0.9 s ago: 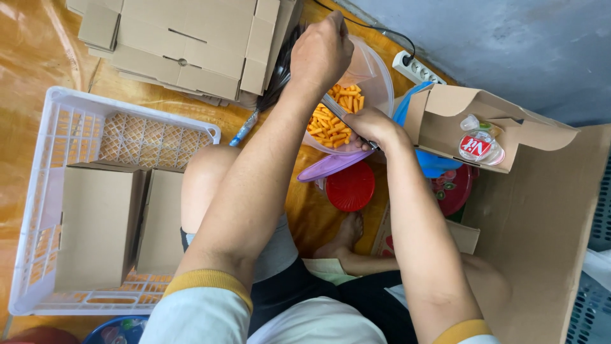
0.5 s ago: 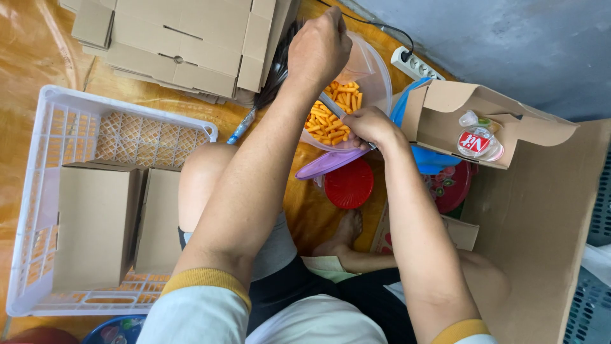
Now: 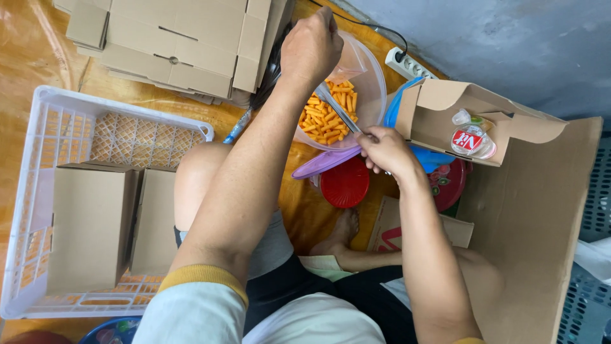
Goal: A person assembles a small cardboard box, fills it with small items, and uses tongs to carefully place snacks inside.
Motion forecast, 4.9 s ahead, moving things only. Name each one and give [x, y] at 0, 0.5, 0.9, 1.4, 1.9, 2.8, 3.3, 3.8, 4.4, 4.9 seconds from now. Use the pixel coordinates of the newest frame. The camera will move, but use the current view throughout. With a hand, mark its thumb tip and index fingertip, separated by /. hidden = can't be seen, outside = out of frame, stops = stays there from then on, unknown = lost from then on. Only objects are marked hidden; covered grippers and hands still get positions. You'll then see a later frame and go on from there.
metal tongs: [344, 115] [389, 138] [391, 108] [393, 119] [395, 135] [332, 105] [329, 100] [333, 102] [400, 143] [406, 123]
orange snack stick: hidden [345, 98] [351, 57] [350, 68] hidden hidden hidden hidden hidden hidden
right hand: [359, 136]/[353, 141] [413, 197]/[416, 175] [405, 159]/[410, 142] [405, 169]/[414, 147] [408, 182]/[423, 158] [353, 120]/[346, 105] [350, 116]/[341, 94] [349, 122]/[347, 106] [418, 186]/[425, 160] [420, 165]/[433, 136]

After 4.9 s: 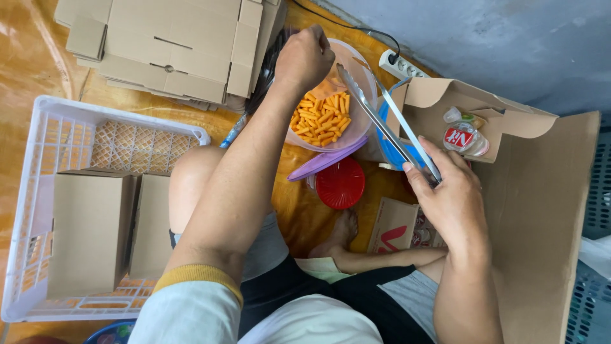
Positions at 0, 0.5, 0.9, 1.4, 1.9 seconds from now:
metal tongs: [393, 124] [358, 137] [325, 102] [323, 98] [337, 129]
small clear plastic snack bag: [331, 79] [330, 62] stops
left hand: [323, 50]/[323, 51] [321, 28]/[320, 32] [316, 31]/[317, 34] stops
right hand: [408, 166]/[421, 137] [372, 165]/[383, 142] [336, 119]/[339, 105] [339, 114]/[338, 103] [356, 161]/[359, 138]

